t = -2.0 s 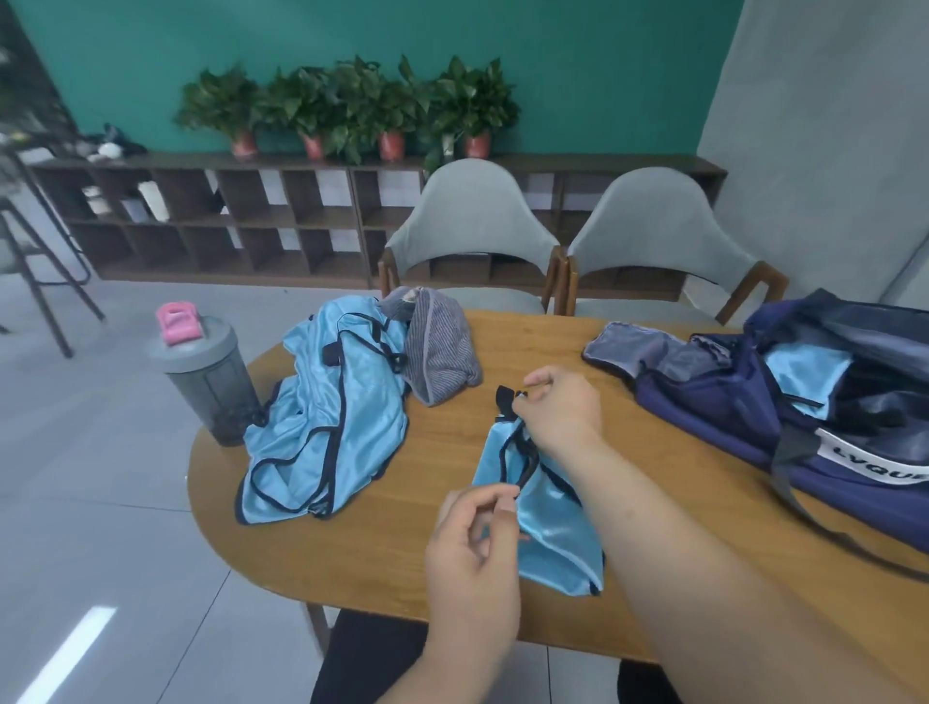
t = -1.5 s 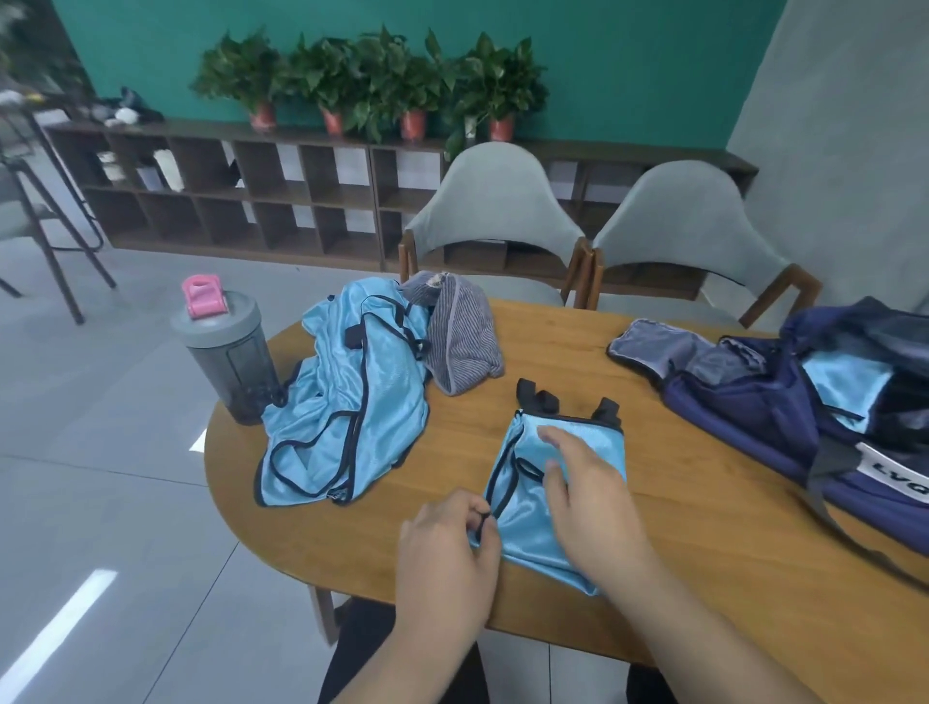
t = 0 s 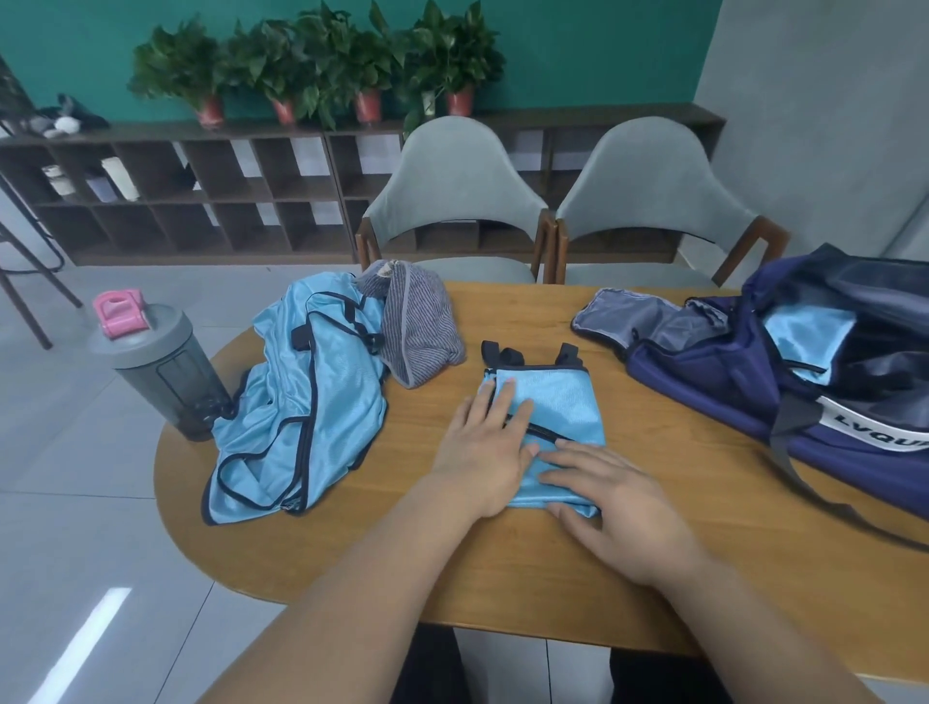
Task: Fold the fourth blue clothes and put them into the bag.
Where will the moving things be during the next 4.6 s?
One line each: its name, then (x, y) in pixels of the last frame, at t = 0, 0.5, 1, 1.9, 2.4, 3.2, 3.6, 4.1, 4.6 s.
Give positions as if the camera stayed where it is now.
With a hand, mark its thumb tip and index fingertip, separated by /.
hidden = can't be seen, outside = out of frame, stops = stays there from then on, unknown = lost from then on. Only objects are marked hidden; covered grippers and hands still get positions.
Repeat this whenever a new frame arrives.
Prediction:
light blue sports vest with black trim: (546, 434) (534, 434) (549, 443) (545, 438) (544, 438) (540, 427) (545, 428) (553, 447) (541, 459)
left hand: (533, 435)/(524, 389) (501, 431)/(490, 387) (528, 413)/(521, 368) (539, 444)/(535, 390) (518, 500)/(512, 480) (515, 497)/(510, 473) (496, 472)/(505, 455) (494, 426)/(493, 413) (485, 438)/(492, 430)
right hand: (552, 504)/(540, 477) (586, 499)/(574, 481) (581, 444)/(567, 413) (569, 452)/(574, 399) (588, 507)/(588, 473) (603, 481)/(599, 473) (585, 504)/(593, 471) (600, 406)/(590, 394) (572, 421)/(568, 422)

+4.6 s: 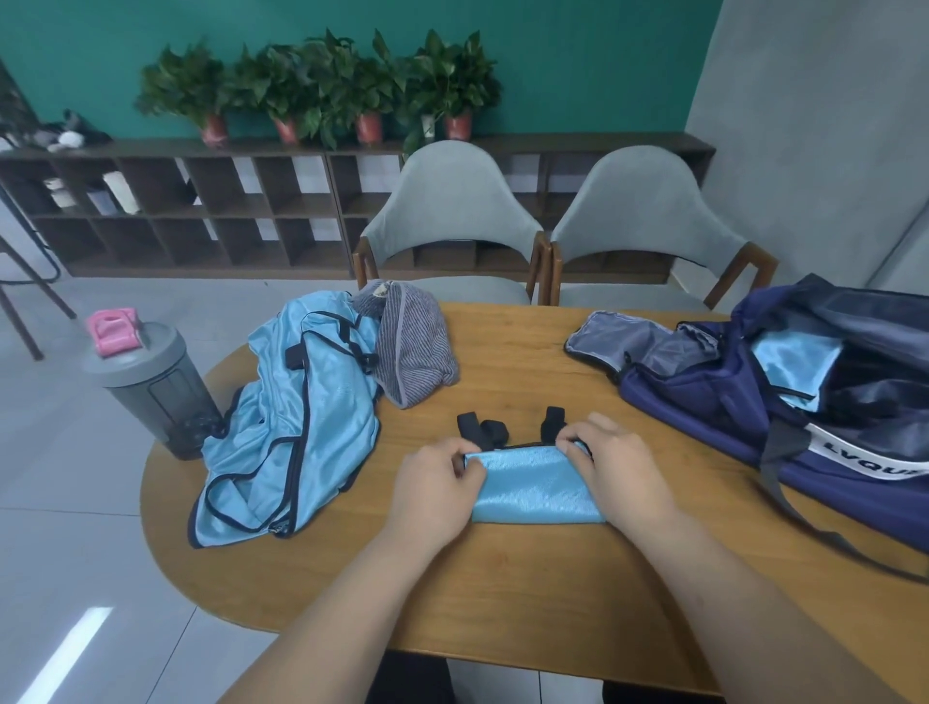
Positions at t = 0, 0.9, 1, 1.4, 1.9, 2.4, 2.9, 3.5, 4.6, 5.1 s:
light blue sports vest with black trim: (533, 483) (538, 477) (535, 475) (531, 469) (544, 478) (546, 476) (585, 475) (769, 444) (798, 354) (783, 357)
left hand: (477, 461)/(484, 453) (533, 484)/(527, 430) (533, 484)/(518, 425) (524, 468)/(507, 411) (484, 431)/(454, 391) (515, 430)/(499, 445) (583, 433)/(570, 443) (752, 380)/(737, 376) (786, 313)/(815, 271) (771, 343)/(810, 272)
right hand: (564, 445)/(560, 446) (543, 468)/(551, 423) (546, 470)/(558, 420) (545, 462)/(562, 412) (552, 428)/(561, 445) (598, 456)/(587, 463) (638, 460)/(652, 445) (838, 415)/(868, 366) (838, 330)/(846, 323) (834, 350)/(845, 344)

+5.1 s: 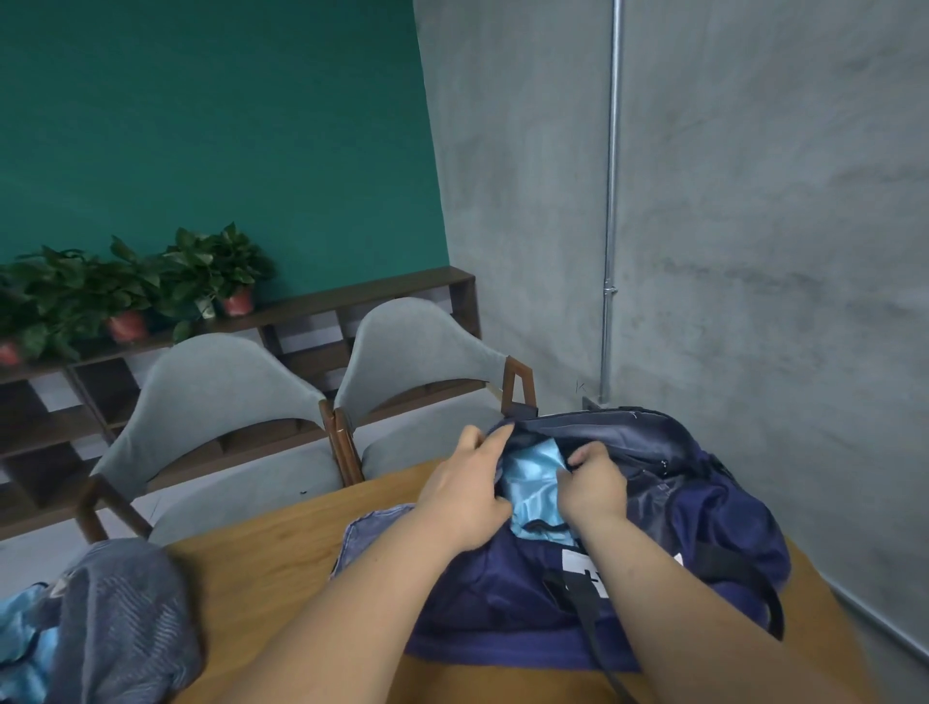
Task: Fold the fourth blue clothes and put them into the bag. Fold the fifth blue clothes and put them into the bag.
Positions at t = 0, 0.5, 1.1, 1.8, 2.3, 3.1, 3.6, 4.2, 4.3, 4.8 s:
light blue sports vest with black trim: (536, 486) (540, 495) (535, 498) (536, 508) stops
light blue sports vest with black trim: (25, 643) (25, 643) (25, 643) (25, 643) (25, 643) (25, 643) outside outside outside outside
left hand: (503, 498)/(508, 419) (511, 507)/(517, 417) (502, 506)/(504, 425) (351, 598)/(357, 502) outside outside outside outside outside outside
right hand: (567, 468)/(571, 461) (513, 524)/(515, 482) (509, 511)/(515, 471) (376, 558)/(387, 492) outside/(107, 690) outside outside outside outside (132, 553)/(163, 505)

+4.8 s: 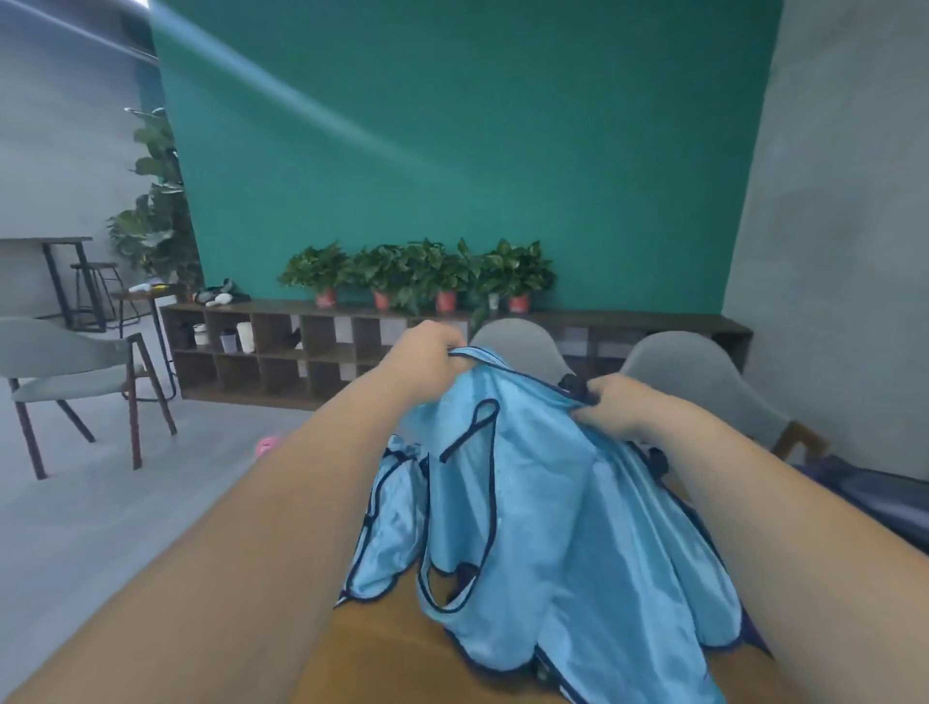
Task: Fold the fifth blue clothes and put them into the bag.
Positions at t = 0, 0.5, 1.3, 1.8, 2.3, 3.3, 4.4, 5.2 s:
light blue sports vest with black trim: (552, 530) (564, 597) (583, 499) (586, 600) (574, 600) (562, 567) (567, 552) (578, 545)
left hand: (468, 357)/(456, 372) (530, 471)/(514, 451) (487, 357)/(495, 364) (586, 570)/(575, 517) (577, 601)/(562, 556) (509, 624)/(511, 596) (480, 562)/(481, 549) (504, 532)/(475, 570)
right hand: (569, 421)/(575, 406) (583, 424)/(577, 437) (675, 375)/(653, 376) (635, 561)/(641, 525) (675, 581)/(673, 530) (646, 622)/(643, 604) (601, 579)/(612, 575) (552, 581)/(551, 575)

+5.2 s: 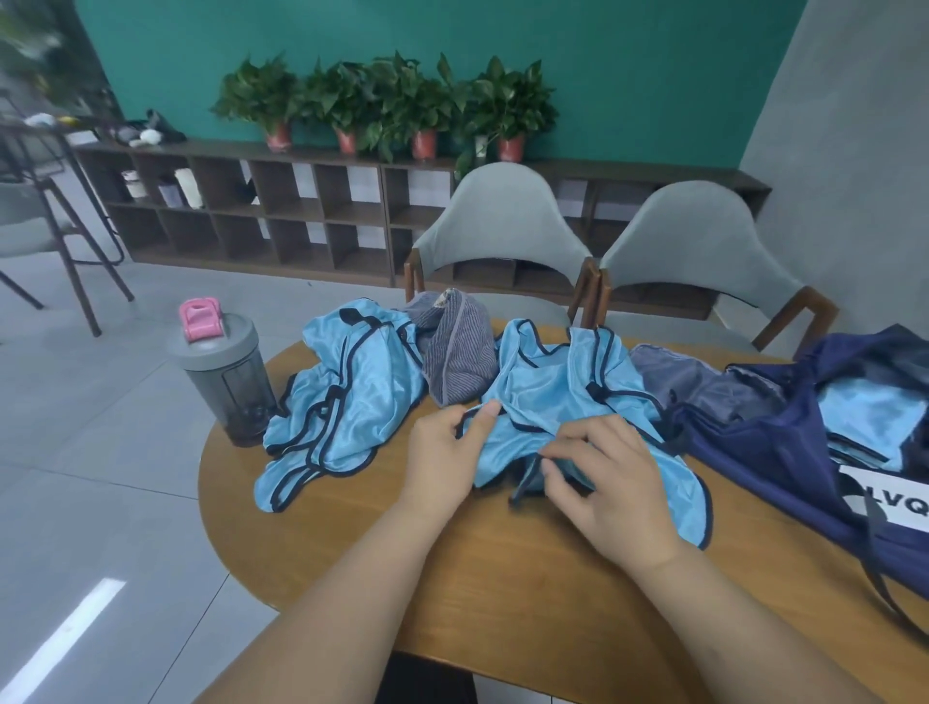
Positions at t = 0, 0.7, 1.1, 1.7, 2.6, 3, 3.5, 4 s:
left hand: (496, 406)/(462, 446) (510, 408)/(512, 428) (531, 427)/(534, 415) (440, 368)/(450, 351) (446, 397)/(454, 400) (486, 429)/(477, 444) (457, 392)/(472, 414) (489, 333)/(485, 371)
right hand: (549, 458)/(549, 452) (554, 447)/(558, 444) (546, 422)/(571, 419) (662, 422)/(657, 407) (642, 467)/(657, 485) (541, 499)/(542, 476) (558, 431)/(540, 423) (581, 395)/(562, 402)

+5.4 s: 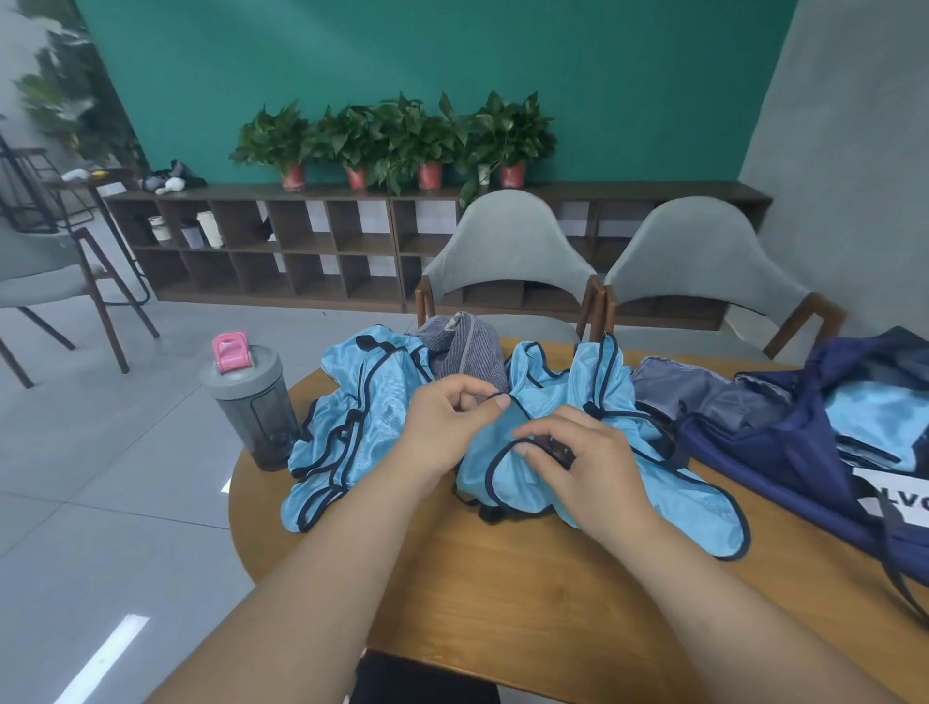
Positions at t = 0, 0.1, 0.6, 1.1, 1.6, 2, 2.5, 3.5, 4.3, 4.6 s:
light blue sports vest with black trim: (573, 435) (573, 435) (571, 435) (574, 446) (578, 449) (577, 451) (570, 448) (658, 228) (611, 308) (650, 267)
left hand: (505, 398)/(498, 399) (506, 394)/(507, 398) (492, 418)/(494, 410) (459, 448)/(464, 435) (452, 449)/(457, 438) (456, 450)/(459, 438) (449, 441)/(451, 435) outside/(410, 16) outside/(373, 21) outside
right hand: (520, 446)/(517, 437) (517, 439)/(518, 428) (537, 458)/(544, 422) (685, 529)/(690, 497) (728, 491)/(742, 485) (703, 517)/(694, 503) (691, 518)/(702, 513) outside outside outside

